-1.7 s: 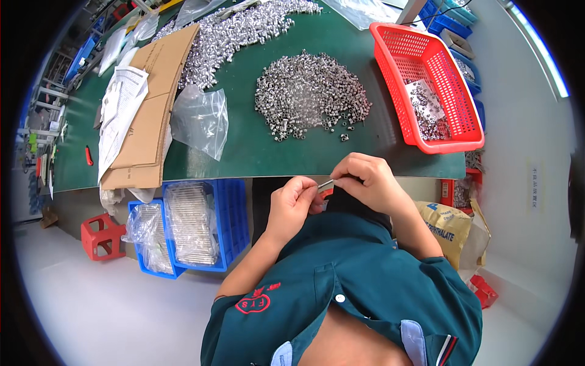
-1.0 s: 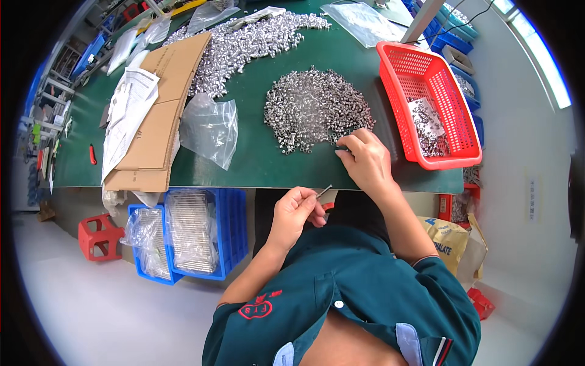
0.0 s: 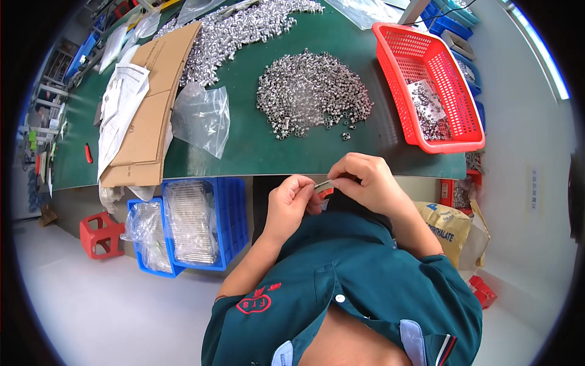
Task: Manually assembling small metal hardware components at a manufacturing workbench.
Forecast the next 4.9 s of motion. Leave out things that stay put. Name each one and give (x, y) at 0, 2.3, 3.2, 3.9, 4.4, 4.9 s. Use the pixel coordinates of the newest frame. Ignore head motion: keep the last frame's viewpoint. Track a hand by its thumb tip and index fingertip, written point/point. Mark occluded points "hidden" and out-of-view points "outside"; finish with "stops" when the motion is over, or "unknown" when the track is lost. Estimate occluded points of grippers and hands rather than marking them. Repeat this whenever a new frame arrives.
right hand: (338, 181)/(337, 174) (351, 144)/(351, 137) (332, 181)/(334, 177) (356, 140)/(355, 133) (353, 150)/(354, 150) (338, 170)/(338, 173)

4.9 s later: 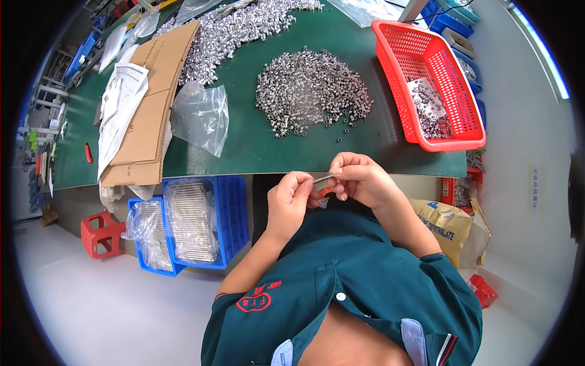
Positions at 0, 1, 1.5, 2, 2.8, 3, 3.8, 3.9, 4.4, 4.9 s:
small metal ring: (339, 140) (339, 140) (340, 140) (328, 167) hidden hidden hidden hidden hidden hidden
right hand: (337, 168)/(338, 171) (330, 185)/(327, 177) (347, 144)/(346, 135) (333, 168)/(332, 164) (337, 176)/(336, 172) (334, 182)/(333, 176) (342, 159)/(342, 156) (335, 172)/(334, 169) (336, 177)/(335, 172) (343, 168)/(341, 156)

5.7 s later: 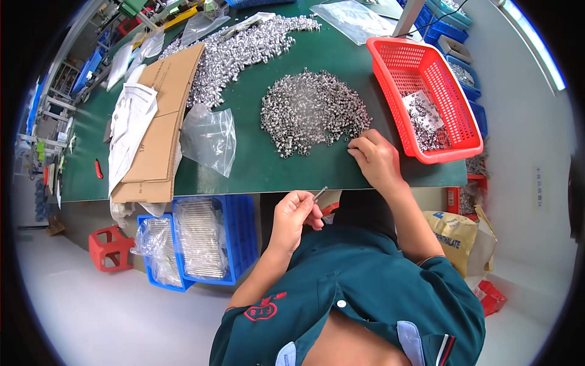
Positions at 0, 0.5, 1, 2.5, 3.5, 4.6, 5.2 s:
thin metal rod: (324, 192) (324, 193) (327, 197) (305, 175) (311, 191) (326, 196) (329, 198)
right hand: (354, 150)/(357, 145) (339, 189)/(339, 183) (343, 195)/(344, 190) (359, 153)/(360, 143) (347, 160)/(347, 156) (335, 188)/(335, 184) (335, 206)/(332, 197)

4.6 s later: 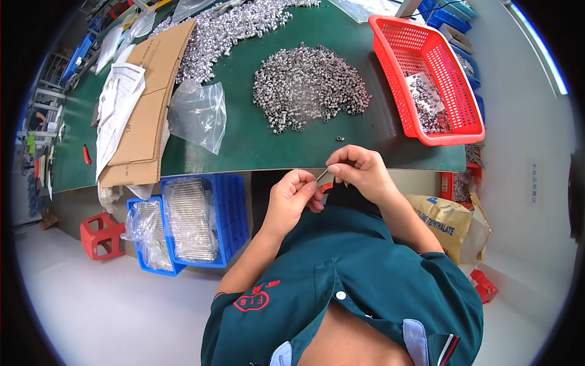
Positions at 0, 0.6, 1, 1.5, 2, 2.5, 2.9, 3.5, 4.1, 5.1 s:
thin metal rod: (321, 176) (324, 178) (319, 173) (321, 174) (322, 175) (310, 170) (317, 173) (320, 179) (309, 171) (311, 171)
small metal ring: hidden hidden hidden (338, 139) (338, 139) (337, 139) (324, 166) hidden hidden hidden
left hand: (313, 181)/(317, 183) (315, 180)/(320, 184) (308, 177)/(314, 181) (311, 176)/(315, 180) (310, 177)/(316, 180) (300, 174)/(304, 178) (306, 174)/(310, 178) (308, 179)/(314, 181) (299, 176)/(303, 180) unknown
right hand: (331, 168)/(331, 164) (331, 186)/(328, 176) (345, 143)/(348, 136) (336, 161)/(335, 163) (325, 177)/(322, 171) (343, 142)/(345, 136) (328, 166)/(327, 162) (325, 182)/(323, 176) (322, 121)/(324, 108) (340, 142)/(340, 130)

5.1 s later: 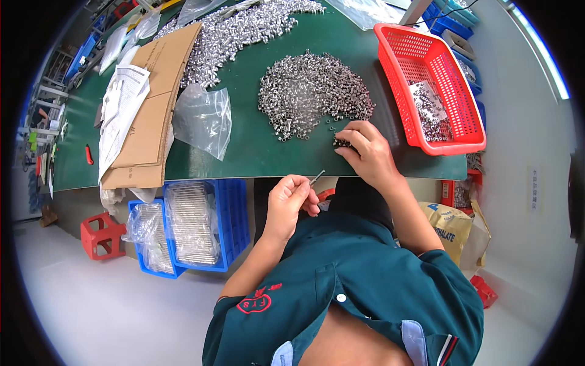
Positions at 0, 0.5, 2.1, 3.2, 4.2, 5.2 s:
thin metal rod: (314, 178) (315, 178) (320, 185) (321, 184) (323, 190) (317, 181)
right hand: (343, 150)/(345, 138) (342, 150)/(339, 142) (338, 185)/(330, 169) (335, 173)/(333, 176) (335, 188)/(337, 183) (349, 137)/(351, 131)

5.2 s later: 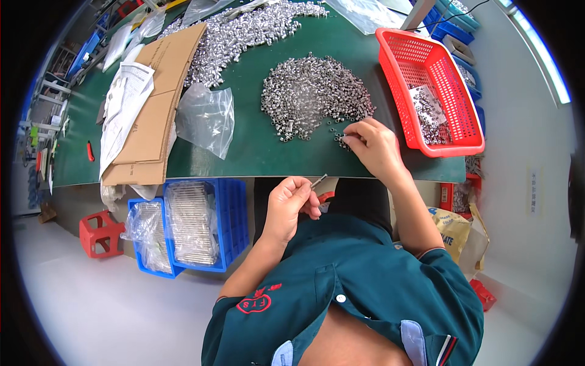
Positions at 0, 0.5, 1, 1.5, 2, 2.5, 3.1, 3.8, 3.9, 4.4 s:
right hand: (350, 139)/(352, 133) (348, 137)/(350, 134) (336, 174)/(336, 177) (330, 188)/(330, 183) (340, 157)/(339, 151) unknown

